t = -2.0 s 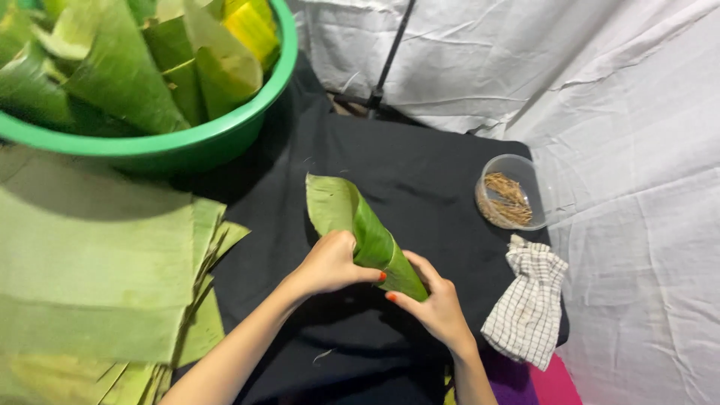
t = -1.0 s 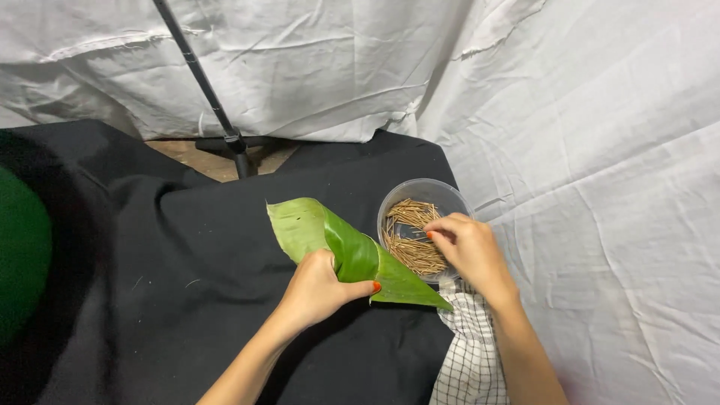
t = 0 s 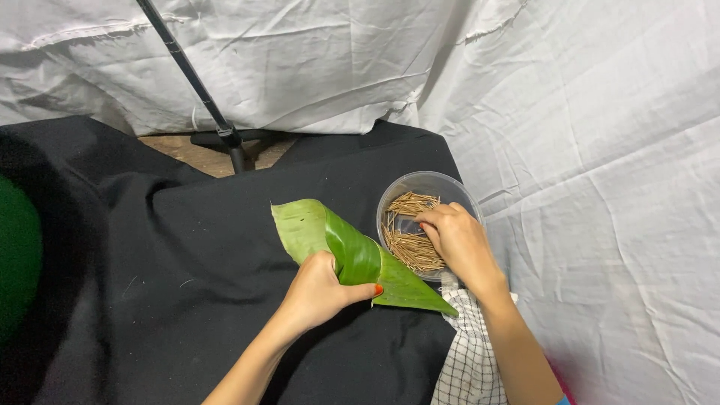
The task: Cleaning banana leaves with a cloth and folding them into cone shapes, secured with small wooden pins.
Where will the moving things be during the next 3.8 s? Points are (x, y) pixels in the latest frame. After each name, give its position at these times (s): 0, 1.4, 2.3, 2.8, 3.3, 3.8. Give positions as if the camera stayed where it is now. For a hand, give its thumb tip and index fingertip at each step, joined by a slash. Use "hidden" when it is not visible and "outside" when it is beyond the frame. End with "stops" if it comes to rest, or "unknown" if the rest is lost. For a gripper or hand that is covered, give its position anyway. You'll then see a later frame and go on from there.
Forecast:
banana leaf cone: (353, 252) (353, 255) (349, 254) (342, 261) (250, 345) outside
small wooden pin: hidden hidden hidden (437, 206) (369, 330) outside
left hand: (377, 291)/(365, 275) (377, 291)/(366, 277) (374, 290)/(364, 276) (369, 300)/(356, 281) outside/(280, 364) outside
right hand: (427, 225)/(418, 223) (428, 221)/(426, 221) (423, 217)/(428, 220) (440, 214)/(437, 211) (385, 343)/(372, 323) outside

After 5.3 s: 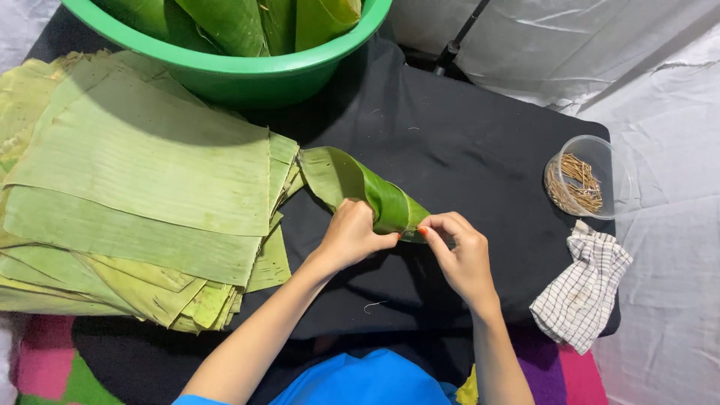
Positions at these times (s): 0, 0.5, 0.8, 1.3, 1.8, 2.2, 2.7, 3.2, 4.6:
banana leaf cone: (377, 199) (380, 205) (380, 206) (380, 205) (380, 199) (385, 201) (401, 183) (396, 184) (403, 200)
left hand: (404, 238)/(363, 240) (410, 239)/(363, 238) (411, 239)/(363, 236) (408, 238)/(360, 235) (405, 229)/(395, 216) (401, 231)/(395, 219) (392, 206)/(392, 196) (387, 205)/(385, 183) (401, 236)/(352, 144)
right hand: (422, 229)/(420, 228) (421, 227)/(416, 230) (419, 231)/(414, 233) (419, 232)/(417, 231) (426, 222)/(428, 213) (455, 236)/(448, 216) (463, 240)/(465, 216) (457, 249)/(464, 234) (466, 253)/(470, 248)

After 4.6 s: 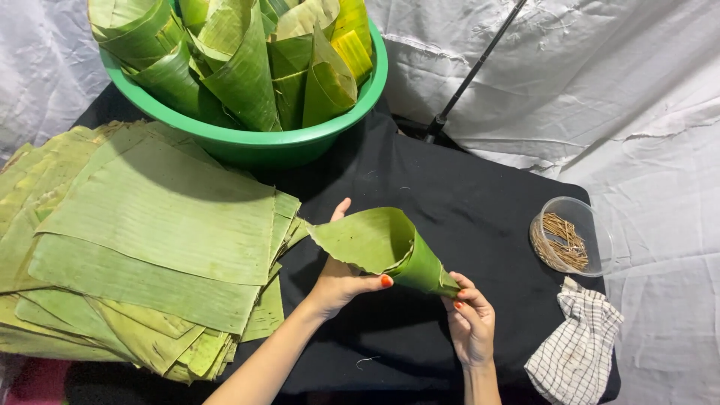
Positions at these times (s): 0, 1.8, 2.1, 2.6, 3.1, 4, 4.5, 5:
banana leaf cone: (394, 251) (256, 140) outside outside (206, 32) (197, 47) stops
flat banana leaf piece: (163, 208) (163, 208) (163, 208) (163, 208) (163, 208) (163, 208) (184, 229) (190, 227)
left hand: (388, 285)/(347, 201) (238, 197)/(221, 109) (186, 67)/outside (202, 42)/outside (222, 69)/(176, 31) (89, 235)/(65, 219) (125, 244)/(86, 229) (103, 243)/(92, 237)
right hand: (456, 303)/(459, 297) (282, 208)/(302, 145) (246, 105)/(285, 23) (223, 65)/outside (221, 86)/(219, 50) (294, 243)/(301, 221) (298, 253)/(304, 240) (308, 252)/(312, 249)

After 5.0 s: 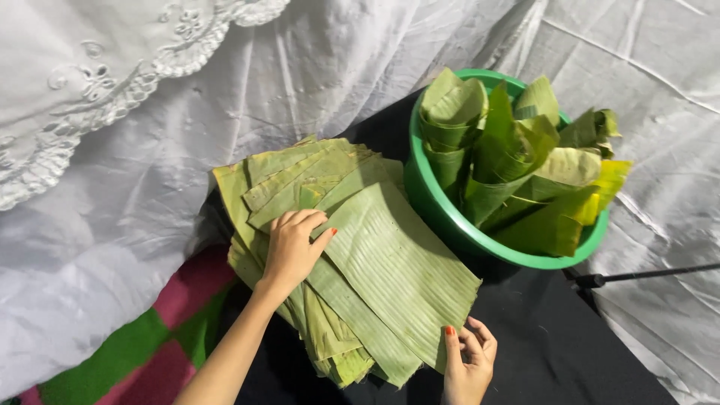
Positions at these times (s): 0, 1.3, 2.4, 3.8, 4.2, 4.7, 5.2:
flat banana leaf piece: (398, 268) outside outside stops
left hand: (330, 233)/(325, 223) outside (478, 383)/(509, 352) (475, 387)/(501, 345) (478, 389)/(502, 346) (477, 387)/(507, 354) (475, 383)/(506, 357)
right hand: (447, 335)/(448, 334) outside outside (497, 383)/(517, 371) outside outside outside

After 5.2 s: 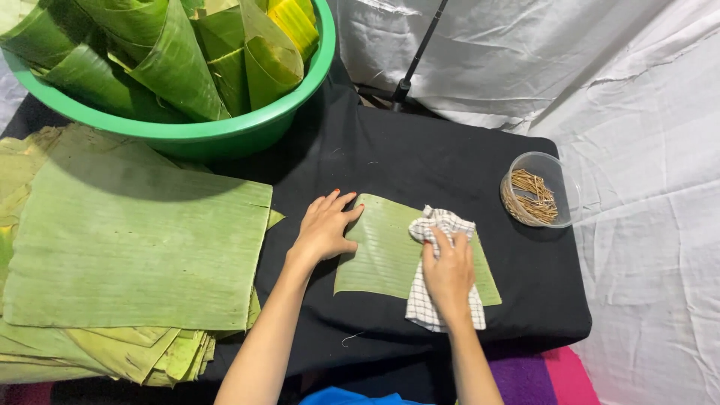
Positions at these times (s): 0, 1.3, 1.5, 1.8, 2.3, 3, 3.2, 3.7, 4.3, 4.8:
white checkered cloth: (446, 268) (395, 255) (402, 255) (461, 258) (409, 255) (531, 272) (530, 277) (540, 280) stops
flat banana leaf piece: (399, 250) (399, 250) (399, 250) (399, 250) (399, 250) (399, 250) (399, 250) (399, 250) (399, 250) (412, 261)
left hand: (350, 248)/(361, 207) (353, 249)/(358, 205) (355, 249)/(356, 203) (355, 248)/(356, 202) (355, 249)/(354, 203) (354, 249)/(353, 201) (357, 249)/(352, 201) (364, 249)/(349, 200) (367, 249)/(349, 201) (359, 231)/(348, 200)
right hand: (429, 246)/(434, 231) (371, 238)/(378, 220) (382, 237)/(387, 219) (444, 238)/(453, 223) (388, 237)/(392, 217) (533, 252)/(542, 236) (522, 257)/(529, 242) (478, 258)/(483, 242) (464, 261)/(478, 244) (473, 256)/(473, 253)

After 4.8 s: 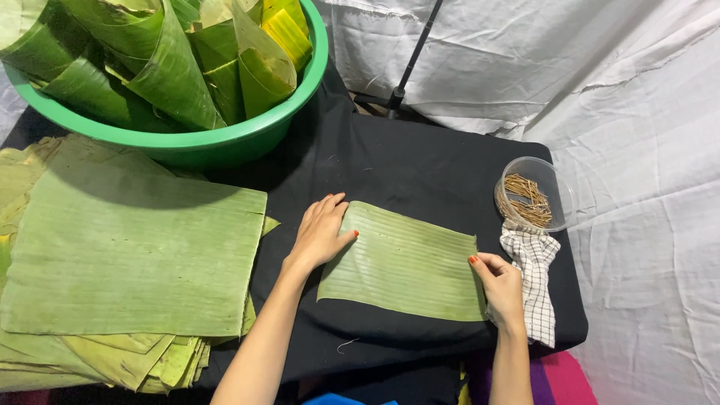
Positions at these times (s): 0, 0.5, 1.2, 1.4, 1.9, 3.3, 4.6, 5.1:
white checkered cloth: (533, 281) (533, 281) (533, 281) (533, 281) (533, 280) (464, 254) (542, 286) (538, 290)
flat banana leaf piece: (405, 264) (419, 243) (413, 257) (411, 251) stops
left hand: (355, 235)/(343, 205) (357, 209)/(361, 203) (346, 243)/(355, 233) (354, 249)/(353, 212) (363, 271)/(357, 208) (354, 275)/(354, 207) (354, 241)/(345, 197) (355, 234)/(345, 197)
right hand: (469, 258)/(469, 256) (501, 245)/(505, 241) (480, 282)/(474, 282) (487, 282)/(478, 284) (518, 263)/(544, 242) (445, 242)/(457, 228) (511, 271)/(517, 255) (462, 255)/(494, 239)

